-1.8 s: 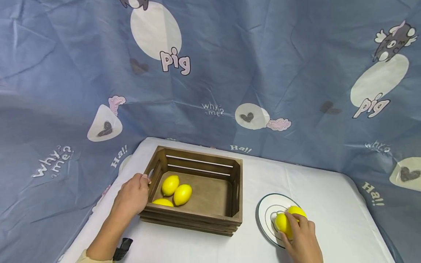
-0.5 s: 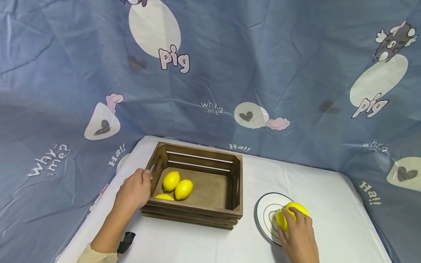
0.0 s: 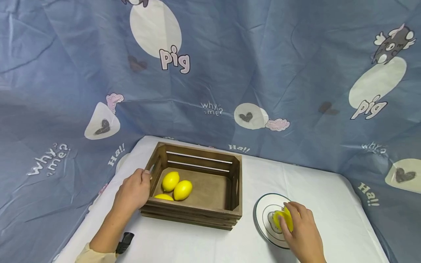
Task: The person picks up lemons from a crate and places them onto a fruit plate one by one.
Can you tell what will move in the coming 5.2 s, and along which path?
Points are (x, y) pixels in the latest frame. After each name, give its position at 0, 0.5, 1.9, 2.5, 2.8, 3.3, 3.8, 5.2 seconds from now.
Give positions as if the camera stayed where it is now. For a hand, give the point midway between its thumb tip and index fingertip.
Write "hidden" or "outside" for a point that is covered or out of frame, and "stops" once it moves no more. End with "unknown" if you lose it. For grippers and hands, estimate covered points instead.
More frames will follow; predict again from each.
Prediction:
right hand: (278, 212) (274, 199) (206, 161) (188, 163) (185, 167) (179, 172) (177, 179) (178, 194)

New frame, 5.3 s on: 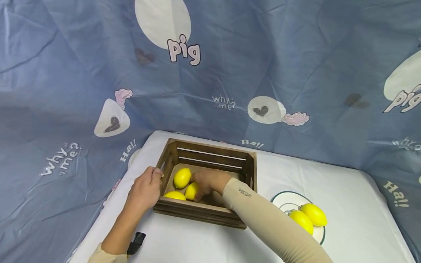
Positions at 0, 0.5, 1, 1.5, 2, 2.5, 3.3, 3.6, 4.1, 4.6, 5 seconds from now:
yellow lemon: (193, 191) (194, 193) (195, 191) (195, 191) (191, 188) (193, 180) (194, 170) (194, 170) (194, 169) (193, 165) (194, 165)
right hand: (190, 193) (193, 194) (194, 192) (194, 192) (191, 189) (190, 181) (190, 171) (190, 171) (190, 169) (189, 165) (190, 165)

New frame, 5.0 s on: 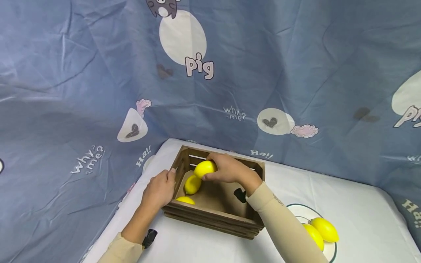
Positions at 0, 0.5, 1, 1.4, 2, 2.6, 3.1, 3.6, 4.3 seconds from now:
yellow lemon: (205, 169) (218, 179) (228, 185) (238, 191) (262, 198) (289, 205) (297, 213) (296, 219) (295, 218)
right hand: (201, 171) (213, 178) (223, 186) (233, 193) (256, 199) (282, 204) (289, 212) (289, 216) (287, 217)

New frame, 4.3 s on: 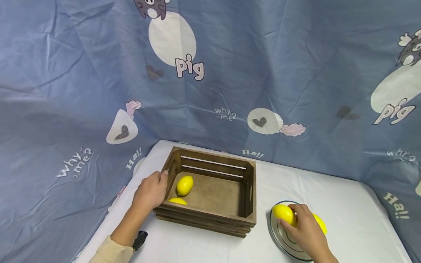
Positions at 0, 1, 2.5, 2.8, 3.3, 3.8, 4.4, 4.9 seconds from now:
right hand: (277, 213) (274, 213) (274, 206) (267, 203) (238, 184) (214, 183) (195, 183) (194, 185)

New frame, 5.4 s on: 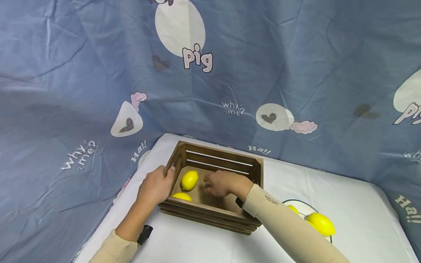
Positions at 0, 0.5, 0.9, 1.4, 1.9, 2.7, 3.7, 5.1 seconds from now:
yellow lemon: (189, 180) (189, 180) (188, 183) (190, 185) (195, 189) (194, 188) (187, 186) (186, 186)
right hand: (202, 190) (189, 186) (182, 185) (184, 185) (191, 193) (189, 189) (180, 187) (180, 187)

